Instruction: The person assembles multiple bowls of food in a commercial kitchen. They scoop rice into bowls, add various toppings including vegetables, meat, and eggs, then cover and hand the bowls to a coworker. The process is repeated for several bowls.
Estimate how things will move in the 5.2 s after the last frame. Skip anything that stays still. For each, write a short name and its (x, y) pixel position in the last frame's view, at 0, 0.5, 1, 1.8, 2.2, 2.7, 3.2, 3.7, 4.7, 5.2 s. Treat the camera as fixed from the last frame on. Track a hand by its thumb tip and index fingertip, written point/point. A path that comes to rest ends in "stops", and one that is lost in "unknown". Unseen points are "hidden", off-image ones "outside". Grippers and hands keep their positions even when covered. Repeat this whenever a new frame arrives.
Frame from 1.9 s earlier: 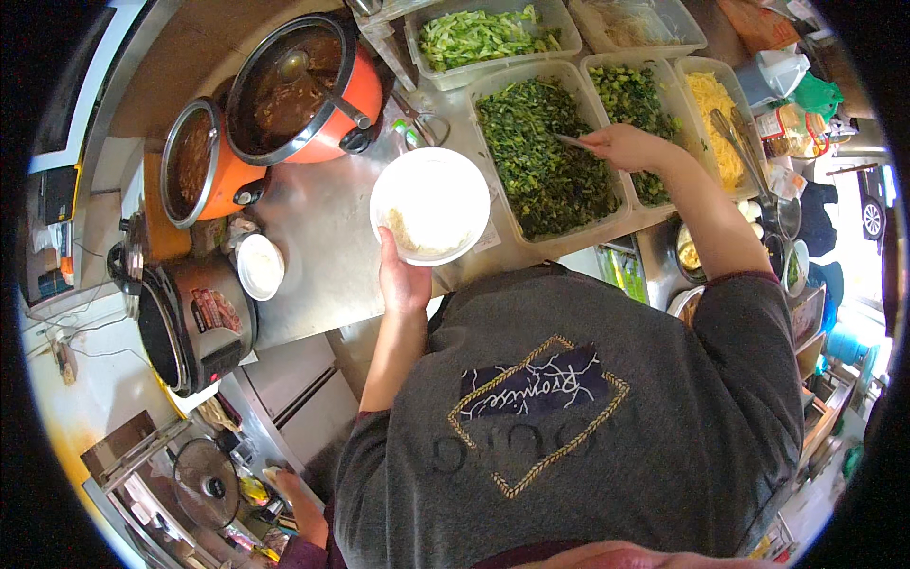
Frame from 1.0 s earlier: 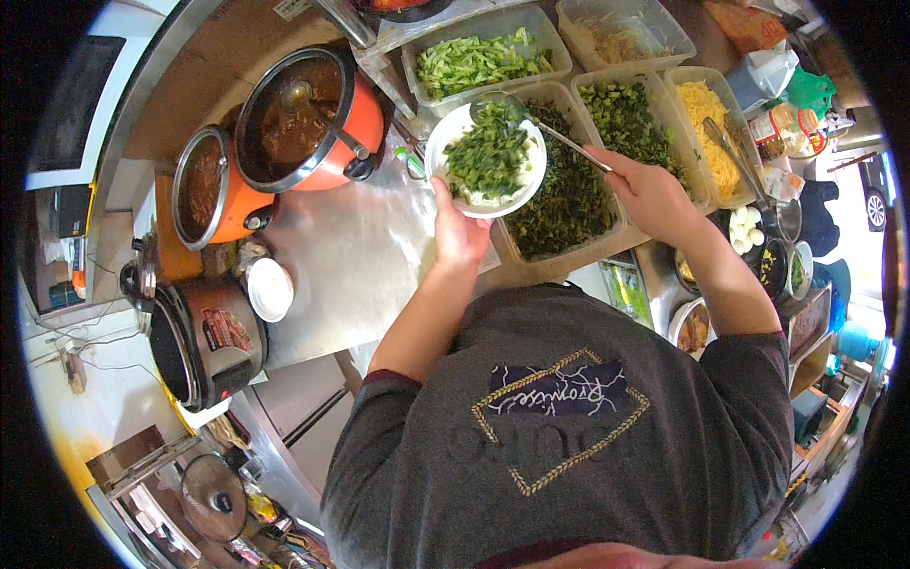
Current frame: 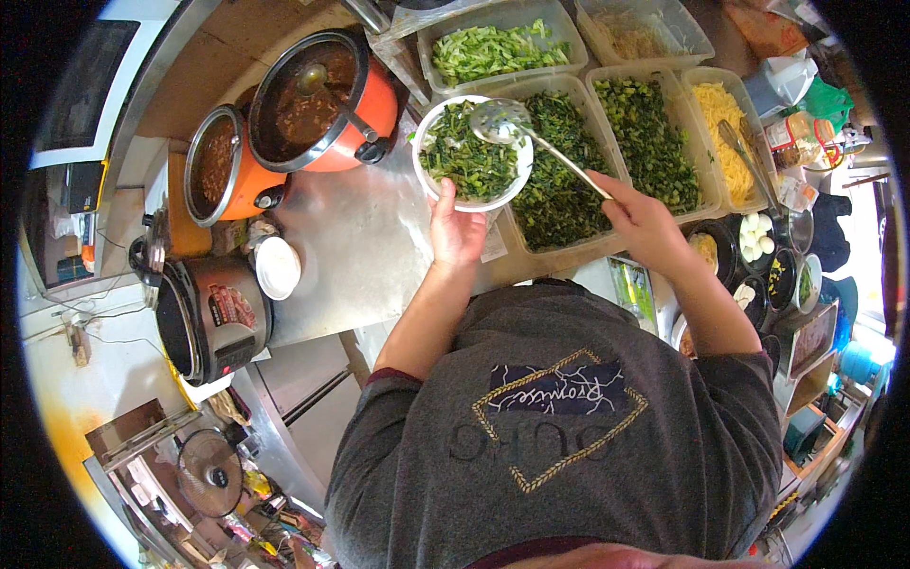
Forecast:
white disposable bowl: (472, 154) (400, 233) (312, 292) (315, 267) (312, 259) (292, 213) (299, 158) (296, 163) (326, 236) (375, 264)
long metal serving spoon: (552, 151) (577, 127) (572, 160) stops
long brass-colored ladle: (341, 108) (341, 108) (334, 114) (323, 122) (320, 140) (340, 108) (330, 121) (331, 114) (355, 123) (355, 123)
left hand: (446, 181)/(444, 163) (358, 269)/(383, 234) (286, 325)/(302, 294) (283, 296)/(301, 270) (278, 291)/(299, 264) (263, 250)/(284, 224) (270, 192)/(292, 168) (268, 199)/(290, 174) (284, 267)/(314, 235) (334, 276)/(358, 264)
right hand: (608, 207)/(591, 176) (581, 141)/(572, 112) (375, 88)/(373, 85) (378, 106)/(378, 100) (387, 127)/(385, 117) (405, 93)/(404, 89) (459, 118)/(443, 97) (460, 134)/(437, 106) outside outside

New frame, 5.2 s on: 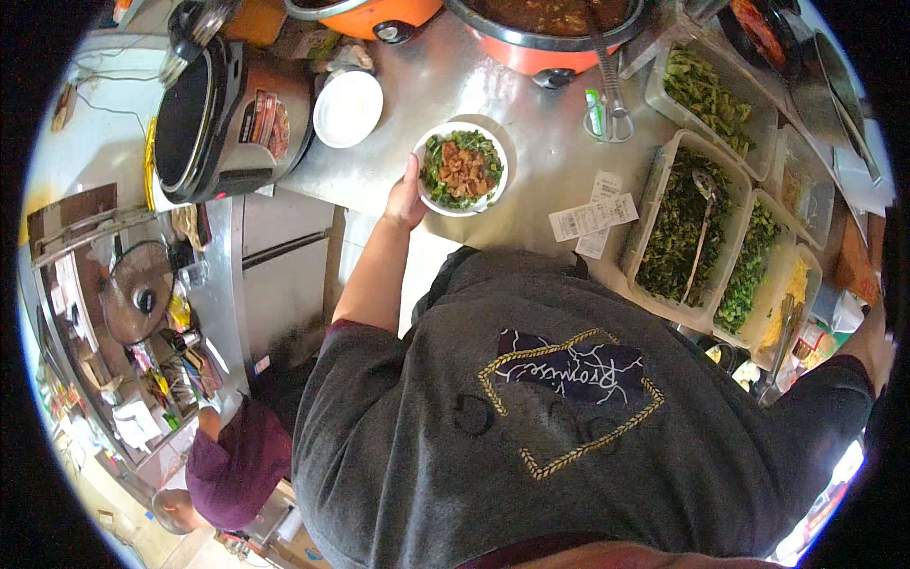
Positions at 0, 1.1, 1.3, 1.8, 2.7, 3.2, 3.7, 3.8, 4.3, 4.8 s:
white disposable bowl: (459, 169) (469, 169) (469, 169) (469, 169) (404, 204) (266, 294) (219, 314) (215, 312) (225, 340) (225, 340)
clear round plastic lid: hidden (466, 166) (462, 162) (470, 163) (406, 201) (267, 291) (220, 311) (216, 309) (225, 340) (225, 340)
white paper order slip: (593, 216) (593, 216) (593, 216) (602, 211) (333, 217) (246, 307) (215, 358) (215, 358) hidden hidden
left hand: (409, 153)/(436, 154) (458, 171)/(438, 138) (457, 174)/(443, 140) (463, 194)/(463, 164) (350, 210)/(369, 198) (272, 308)/(275, 288) (220, 321)/(229, 317) (222, 308)/(229, 305) (316, 137)/(328, 134) (329, 141)/(343, 137)
right hand: (847, 193)/(854, 194) (479, 138)/(481, 119) (462, 157)/(464, 128) (568, 233)/(584, 216) (419, 194)/(434, 167) (353, 253)/(359, 227) (409, 258)/(413, 254) (420, 262)/(425, 257) (541, 284)/(543, 273) (743, 258)/(753, 236)

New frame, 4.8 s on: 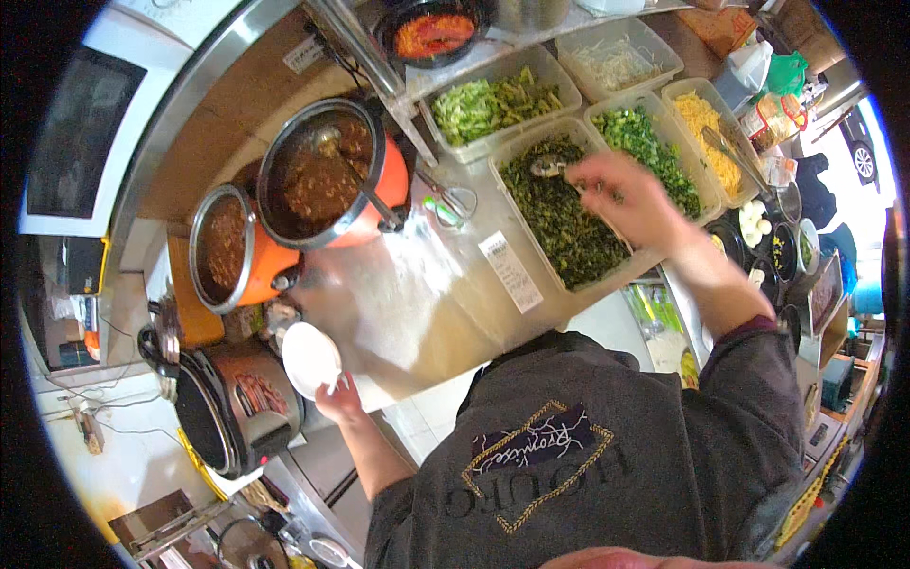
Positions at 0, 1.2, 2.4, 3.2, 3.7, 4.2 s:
white disposable bowl: (311, 361) (518, 223) (550, 90) (552, 88) (539, 90) (547, 95)
metal tongs: hidden outside outside (588, 33) (567, 52) outside
left hand: (311, 383)/(319, 373) (463, 253)/(475, 234) (498, 91)/(514, 89) (483, 71)/(514, 75) (475, 82)/(503, 81) (499, 85)/(505, 91)
right hand: (588, 199)/(576, 175) outside outside (643, 13)/outside (629, 32)/(603, 10) outside

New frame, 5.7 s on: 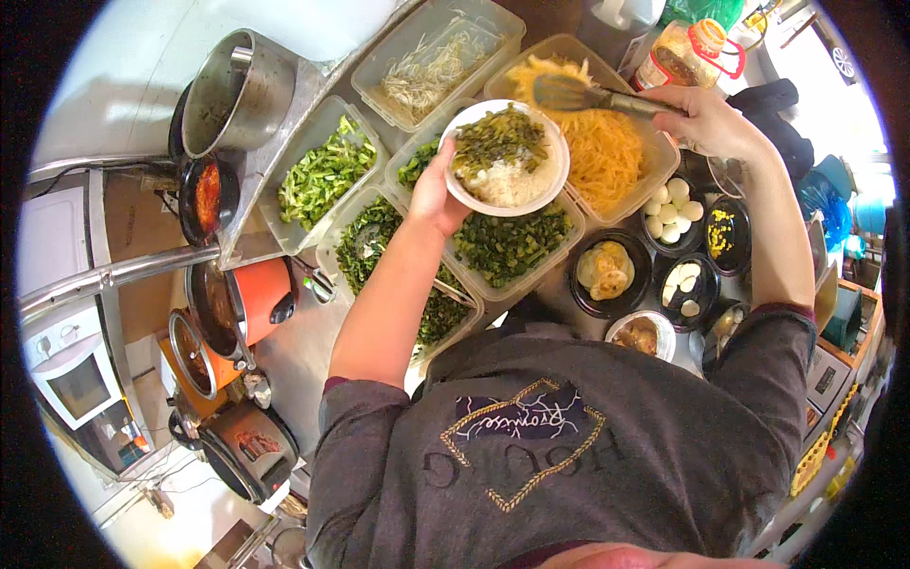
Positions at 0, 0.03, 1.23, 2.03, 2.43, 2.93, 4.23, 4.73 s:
white disposable bowl: (505, 158) (508, 157) (318, 395) (326, 394) (331, 389) (325, 390) (400, 252) (415, 229)
long metal serving spoon: (405, 263) (405, 263) (405, 263) (412, 254) (446, 224) (514, 196) (484, 212) (442, 226)
metal tongs with slotted tips: (604, 98) (596, 107) (619, 135) stops
left hand: (448, 139)/(473, 139) (453, 136)/(479, 137) (298, 426)/(307, 396) (304, 420)/(315, 394) (308, 419)/(319, 390) (306, 422)/(316, 390) (358, 278)/(375, 251) (367, 262)/(394, 227)
right hand: (654, 121)/(641, 103) (652, 125)/(637, 103) (495, 258)/(488, 247) (448, 257)/(458, 245) (484, 212)/(458, 191) (563, 191)/(538, 175) (548, 222)/(525, 194) (521, 254)/(495, 219)

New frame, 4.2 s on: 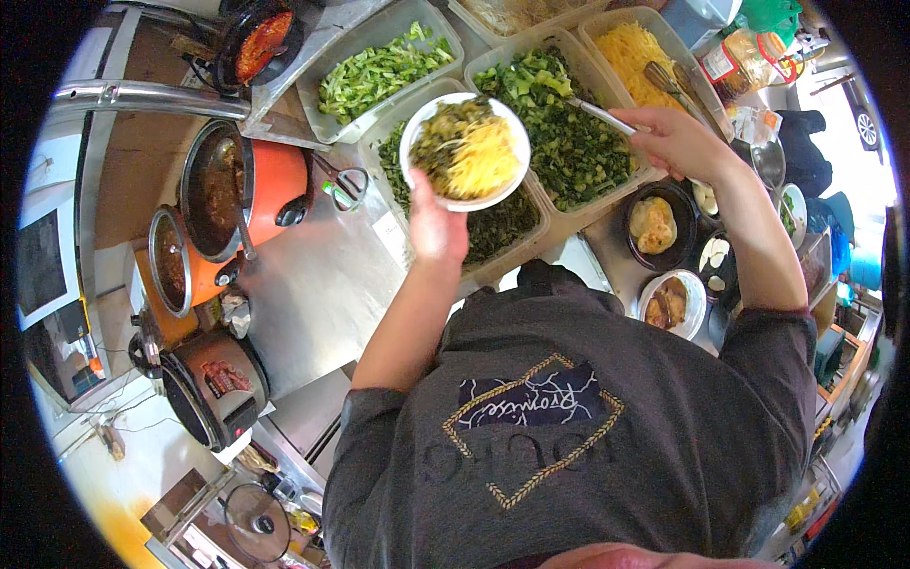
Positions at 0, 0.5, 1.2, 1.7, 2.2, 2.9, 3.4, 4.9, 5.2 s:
white disposable bowl: (465, 151) (490, 128) (466, 132) (507, 146) (628, 246) (705, 297) (713, 309) (285, 344) (275, 336)
long metal serving spoon: (591, 110) (557, 106) (585, 88) (616, 163) (622, 161) (631, 158) stops
long brass-colored ladle: (239, 213) (239, 213) (239, 213) hidden hidden hidden hidden (225, 218) (216, 250)
long metal serving spoon: hidden hidden hidden hidden (731, 334) (750, 345) (756, 347) hidden hidden
pair of gray meatballs: hidden hidden hidden hidden (750, 308) (758, 307) (707, 260) (267, 337) (257, 328)
left hand: (413, 168)/(432, 148) (430, 149)/(461, 126) (406, 159)/(435, 134) (432, 149)/(461, 127) (598, 223)/(606, 210) (699, 272)/(699, 270) (706, 282)/(706, 282) (267, 377)/(275, 347) (257, 370)/(264, 340)
right hand: (637, 142)/(613, 116) (610, 165)/(590, 126) (620, 157)/(607, 118) (630, 235)/(640, 211) (720, 371)/(725, 371) (741, 385)/(736, 376) (737, 403)/(748, 388) (255, 203)/(259, 182) (268, 231)/(268, 202)

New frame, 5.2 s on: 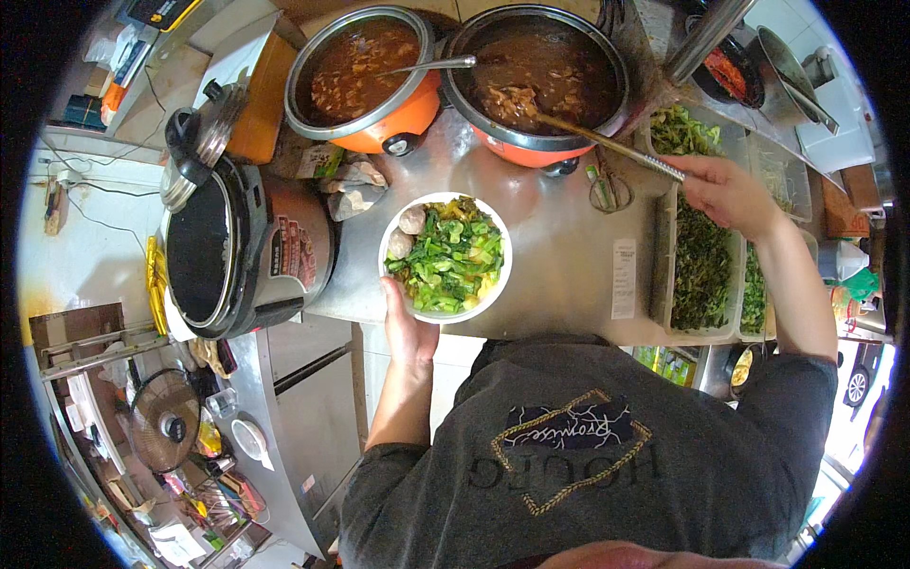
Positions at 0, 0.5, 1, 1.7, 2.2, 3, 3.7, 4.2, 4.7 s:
white disposable bowl: (445, 257) (454, 220) (468, 166) (483, 160) (479, 161) (484, 282) (491, 288) stops
long brass-colored ladle: (586, 134) (611, 128) (626, 115) (593, 146) (600, 144) (610, 138) stops
clear round plastic lid: hidden hidden hidden hidden hidden hidden (678, 258) (492, 280) (496, 287)
pair of gray meatballs: (405, 232) (406, 195) (419, 149) (433, 142) (430, 142) (450, 260) (464, 261) (471, 258) hidden
left hand: (382, 278)/(407, 252) (386, 244)/(413, 219) (416, 196)/(436, 179) (424, 193)/(453, 171) (424, 191)/(447, 167) (435, 293)/(458, 271) (427, 299)/(440, 290) (438, 293)/(449, 290) (479, 298)/(456, 274)
right hand: (686, 190)/(664, 164) (701, 174)/(676, 161) (734, 199)/(710, 172) (712, 254)/(698, 212) (715, 265)/(705, 221) (849, 119)/(854, 128) (658, 271)/(652, 244) (500, 241)/(503, 236) (491, 260)/(486, 241)

